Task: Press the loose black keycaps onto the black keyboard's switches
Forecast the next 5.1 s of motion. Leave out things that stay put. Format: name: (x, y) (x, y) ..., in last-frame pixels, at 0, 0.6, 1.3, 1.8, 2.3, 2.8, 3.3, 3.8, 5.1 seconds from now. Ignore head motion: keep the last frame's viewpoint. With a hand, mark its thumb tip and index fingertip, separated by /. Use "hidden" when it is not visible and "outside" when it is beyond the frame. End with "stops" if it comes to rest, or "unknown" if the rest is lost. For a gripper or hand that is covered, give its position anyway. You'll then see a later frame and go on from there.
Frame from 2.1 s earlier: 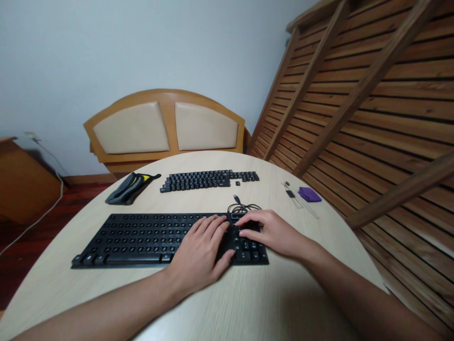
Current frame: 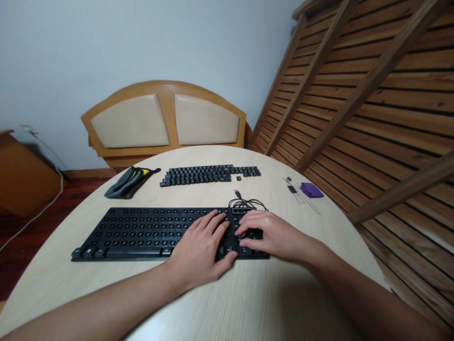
right hand: (240, 245)/(236, 238) (242, 234)/(237, 231) (242, 241)/(235, 237) stops

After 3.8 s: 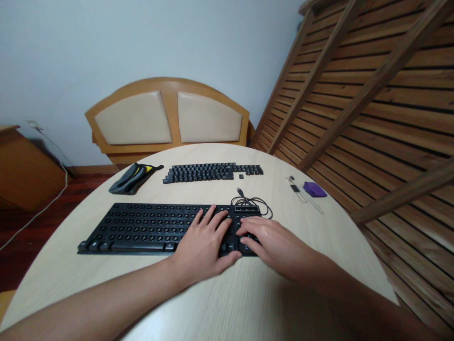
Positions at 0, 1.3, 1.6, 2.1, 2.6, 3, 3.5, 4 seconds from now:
black keyboard: (177, 228) (177, 229) (178, 228) (197, 227) (201, 228) (201, 227) stops
small black keycap: (241, 176) (241, 176) (241, 176) (241, 176) (241, 176) (241, 176) (246, 188) (251, 228)
right hand: (241, 238)/(237, 240) (241, 238)/(237, 240) (243, 238)/(238, 239) (264, 233)/(260, 232) (253, 189)/(249, 186) (243, 179)/(240, 174) (248, 190)/(244, 187) (254, 231)/(247, 227)

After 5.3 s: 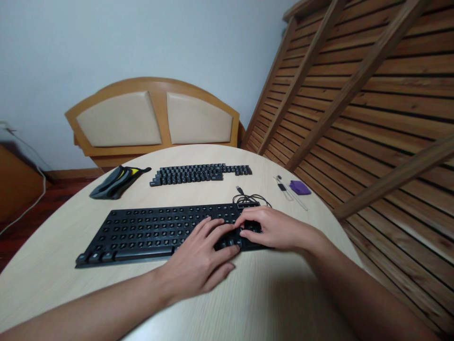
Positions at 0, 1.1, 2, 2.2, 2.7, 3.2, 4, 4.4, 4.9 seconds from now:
small black keycap: (238, 229) (238, 229) (232, 231) (230, 230) (228, 234) stops
left hand: (230, 265)/(239, 252) (230, 262)/(243, 254) (222, 252)/(222, 246) (220, 253)/(222, 246) (207, 257)/(222, 246) (203, 259)/(211, 217) stops
right hand: (241, 234)/(234, 230) (242, 231)/(234, 228) (234, 234)/(230, 230) (232, 235)/(228, 230) (230, 238)/(225, 234) (232, 237)/(225, 235) (232, 236)/(229, 236) (237, 235)/(232, 238) (229, 234)/(226, 231)

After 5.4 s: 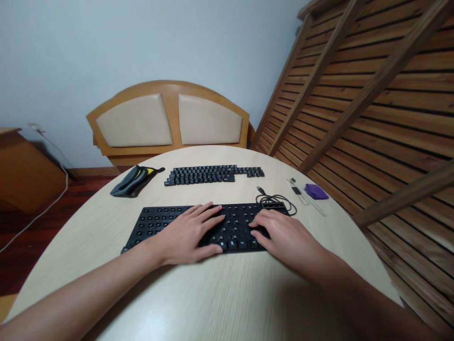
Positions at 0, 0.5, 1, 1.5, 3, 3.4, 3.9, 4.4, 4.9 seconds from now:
black keyboard: (211, 227) (231, 223) stops
wide black keycap: (170, 184) (169, 183) (168, 183) (170, 180) (157, 231) (155, 234) stops
left hand: (222, 250)/(225, 216) (169, 185)/(169, 181) (167, 185)/(167, 184) (168, 183)/(169, 180) (153, 233)/(155, 235) (151, 236)/(153, 238) (152, 237)/(151, 237) (154, 240)/(154, 238) (150, 239)/(152, 239)
right hand: (255, 230)/(252, 229) (256, 218)/(253, 213) (240, 244)/(232, 214) (277, 190)/(275, 186) (162, 232)/(159, 230) (162, 236)/(157, 233) (162, 234)/(156, 234) (162, 237)/(158, 237) (160, 238)/(158, 237)

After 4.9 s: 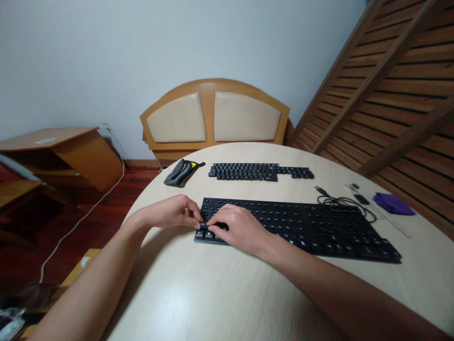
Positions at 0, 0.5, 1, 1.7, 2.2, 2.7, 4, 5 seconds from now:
small black keycap: hidden hidden hidden (218, 178) (218, 178) (218, 177) (220, 210) (218, 215)
left hand: (202, 228)/(201, 228) (204, 227)/(202, 230) (200, 226)/(202, 231) (204, 216)/(203, 221) (209, 218)/(215, 202) (210, 219)/(215, 203) (221, 214)/(220, 212) (220, 220)/(219, 215)
right hand: (209, 228)/(207, 227) (210, 228)/(208, 229) (208, 228)/(206, 229) (210, 228)/(208, 231) (215, 212)/(212, 214) (220, 179)/(218, 175) (223, 211)/(220, 210) (220, 218)/(218, 219)

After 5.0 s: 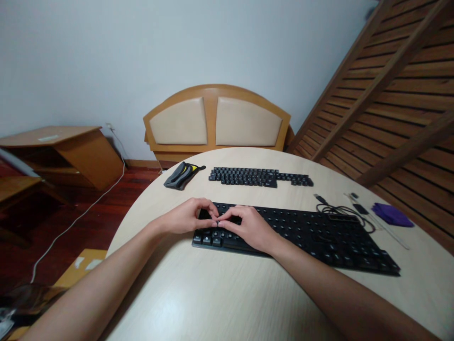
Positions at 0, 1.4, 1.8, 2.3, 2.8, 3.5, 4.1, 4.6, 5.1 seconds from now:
small black keycap: (217, 220) (217, 229) stops
left hand: (219, 225)/(218, 220) (214, 234)/(216, 232) (214, 233)/(219, 235) (210, 232)/(218, 216) (210, 235)/(218, 220) stops
right hand: (219, 223)/(217, 224) (221, 222)/(218, 225) (220, 228)/(219, 228) (216, 234)/(215, 230) stops

